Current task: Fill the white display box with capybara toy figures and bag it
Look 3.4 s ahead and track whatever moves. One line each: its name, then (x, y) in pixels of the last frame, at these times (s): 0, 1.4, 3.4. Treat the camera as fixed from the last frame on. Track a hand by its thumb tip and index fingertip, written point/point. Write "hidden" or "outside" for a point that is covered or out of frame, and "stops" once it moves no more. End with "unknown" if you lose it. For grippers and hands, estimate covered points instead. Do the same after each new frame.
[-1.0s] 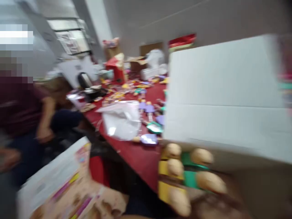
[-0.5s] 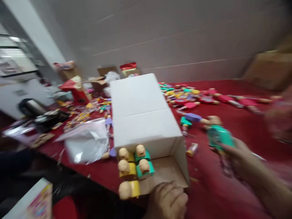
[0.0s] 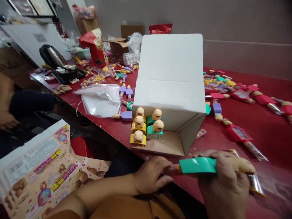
white display box with printed front: (168, 100) (168, 100) (147, 106)
green capybara toy: (205, 165) (149, 142) (149, 142)
red capybara toy: (238, 134) (290, 129) (261, 147)
left hand: (168, 178)/(169, 168) (101, 139)/(106, 134) (122, 132)/(119, 128)
right hand: (215, 154)/(212, 158) (255, 127)/(275, 122) (164, 149)/(166, 136)

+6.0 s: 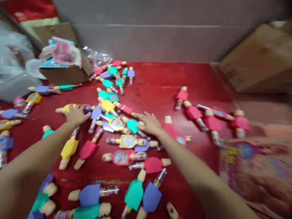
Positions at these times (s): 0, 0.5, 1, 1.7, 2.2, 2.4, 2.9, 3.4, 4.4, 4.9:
yellow capybara toy: hidden (159, 153) (159, 153) (153, 152) outside hidden hidden hidden hidden hidden
left hand: (92, 112)/(89, 107) (102, 118)/(97, 117) (110, 138)/(104, 136) unknown

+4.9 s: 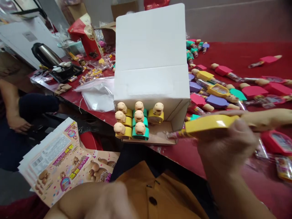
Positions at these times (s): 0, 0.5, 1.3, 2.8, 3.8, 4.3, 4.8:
white display box with printed front: (151, 79) (151, 79) (151, 82) (138, 84) (137, 84) (153, 80) (154, 78)
yellow capybara toy: hidden (172, 126) (160, 118) stops
purple capybara toy: (236, 133) (236, 133) (236, 133) (236, 133) (236, 133) (214, 135) (174, 140)

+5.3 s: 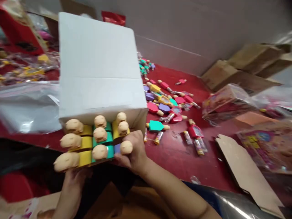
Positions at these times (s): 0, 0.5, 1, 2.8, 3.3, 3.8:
white display box with printed front: (101, 91) (107, 96) (107, 91) (118, 96) (112, 92) (112, 90)
red capybara toy: (195, 131) (200, 130) (188, 126) (137, 121) stops
left hand: (90, 163)/(86, 162) outside/(101, 204) (132, 149)/(133, 131) (136, 151)/(131, 140) (134, 149)/(129, 143) (134, 148)/(130, 143)
right hand: (118, 155)/(124, 147) (188, 120)/(202, 124) (208, 114)/(226, 109) unknown

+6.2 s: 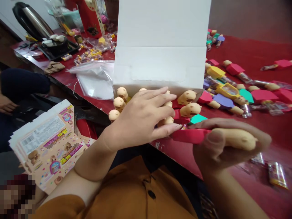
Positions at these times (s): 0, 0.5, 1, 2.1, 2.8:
white display box with printed front: (160, 67) (164, 72) (161, 74) (162, 148) (159, 107)
left hand: (178, 126)/(171, 119) (181, 126)/(172, 118) (180, 123)/(172, 119) (115, 195)/(111, 159) (120, 130)/(118, 131)

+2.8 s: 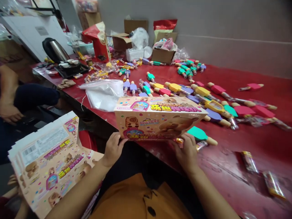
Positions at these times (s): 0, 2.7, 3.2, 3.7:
white display box with printed front: (160, 119) (193, 135) stops
clear plastic bag: (103, 94) (103, 94) (107, 96) (134, 125)
left hand: (126, 138)/(124, 138) (187, 175)/(188, 157) (109, 98)/(105, 98) (134, 141)/(130, 149)

